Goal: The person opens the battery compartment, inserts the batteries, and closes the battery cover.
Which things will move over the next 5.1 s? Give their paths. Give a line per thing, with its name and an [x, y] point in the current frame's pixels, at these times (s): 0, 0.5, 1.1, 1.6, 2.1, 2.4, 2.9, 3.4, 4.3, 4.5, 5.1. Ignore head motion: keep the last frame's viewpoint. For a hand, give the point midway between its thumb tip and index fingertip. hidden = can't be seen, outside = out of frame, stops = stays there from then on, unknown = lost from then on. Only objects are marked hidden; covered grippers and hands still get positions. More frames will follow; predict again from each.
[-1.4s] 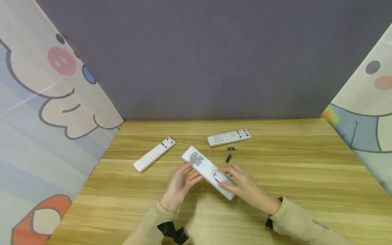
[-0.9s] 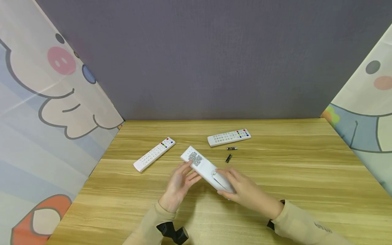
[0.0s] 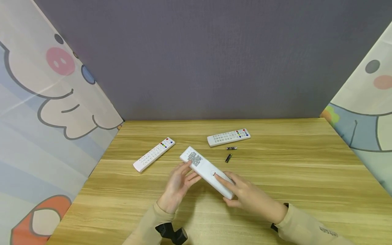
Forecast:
white remote control: [207, 172] [209, 171] [209, 172] [208, 173] [198, 171] [189, 165] [178, 161] [172, 160] stops
left hand: [190, 164] [193, 163] [195, 161] [195, 163] [188, 157] [183, 150] [180, 149] [177, 151] [178, 155] stops
right hand: [220, 191] [220, 191] [222, 192] [220, 194] [226, 197] [236, 192] [251, 180] [257, 177] stops

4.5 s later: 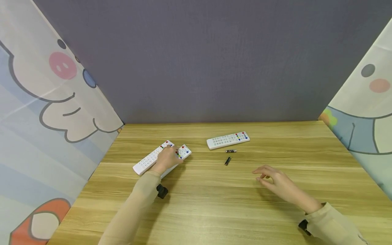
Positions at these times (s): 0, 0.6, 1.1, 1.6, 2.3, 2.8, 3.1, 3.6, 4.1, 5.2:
left hand: [179, 157] [180, 158] [181, 158] [186, 149] [207, 144] [218, 143] [220, 143] [220, 145] [219, 147] [224, 147]

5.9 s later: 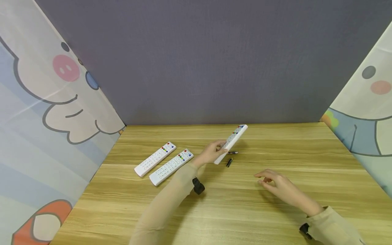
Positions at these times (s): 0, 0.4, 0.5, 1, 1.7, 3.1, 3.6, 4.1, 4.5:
white remote control: [231, 143] [227, 142] [225, 142] [220, 144] [217, 149] [217, 155] [219, 157] [219, 162] [219, 165]
left hand: [228, 147] [224, 147] [223, 147] [218, 150] [215, 156] [218, 164] [219, 165] [212, 161] [208, 159]
right hand: [259, 183] [258, 183] [258, 183] [255, 184] [245, 184] [232, 177] [232, 178] [233, 182] [235, 185]

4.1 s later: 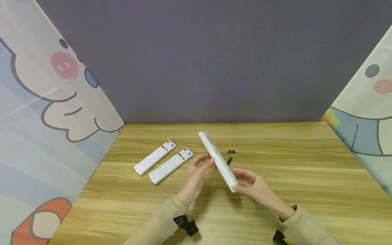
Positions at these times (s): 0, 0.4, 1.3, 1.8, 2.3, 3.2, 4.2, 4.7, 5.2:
left hand: [212, 160] [208, 158] [206, 160] [204, 160] [205, 160] [205, 160] [208, 161] [205, 160] [203, 160]
right hand: [233, 182] [235, 185] [235, 190] [235, 190] [230, 184] [226, 182] [227, 186] [229, 183] [230, 182]

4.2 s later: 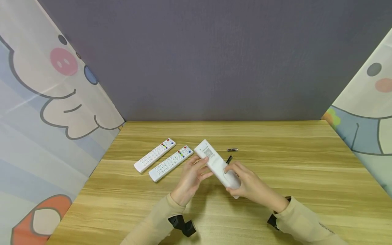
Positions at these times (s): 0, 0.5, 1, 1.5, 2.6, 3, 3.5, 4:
white remote control: [219, 167] [217, 167] [216, 167] [216, 167] [208, 166] [205, 166] stops
white battery cover: [232, 178] [233, 178] [232, 175] [232, 174] [249, 164] [257, 163] stops
left hand: [208, 160] [205, 159] [203, 158] [202, 158] [194, 159] [192, 160] stops
right hand: [227, 184] [228, 181] [229, 180] [230, 177] [248, 167] [255, 166] [256, 169] [256, 169]

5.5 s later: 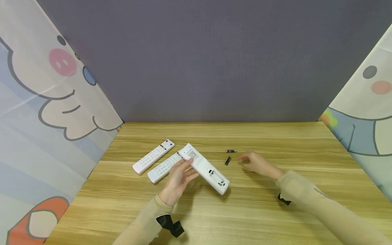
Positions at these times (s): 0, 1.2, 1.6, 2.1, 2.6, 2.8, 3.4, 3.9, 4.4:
dark green battery: [228, 161] [228, 161] [228, 162] [230, 164] [229, 165] [229, 165] [229, 167] [226, 170] [224, 174]
right hand: [241, 165] [230, 163] [229, 166] [231, 167] [230, 169] [231, 169] [230, 171] [227, 175] [225, 180]

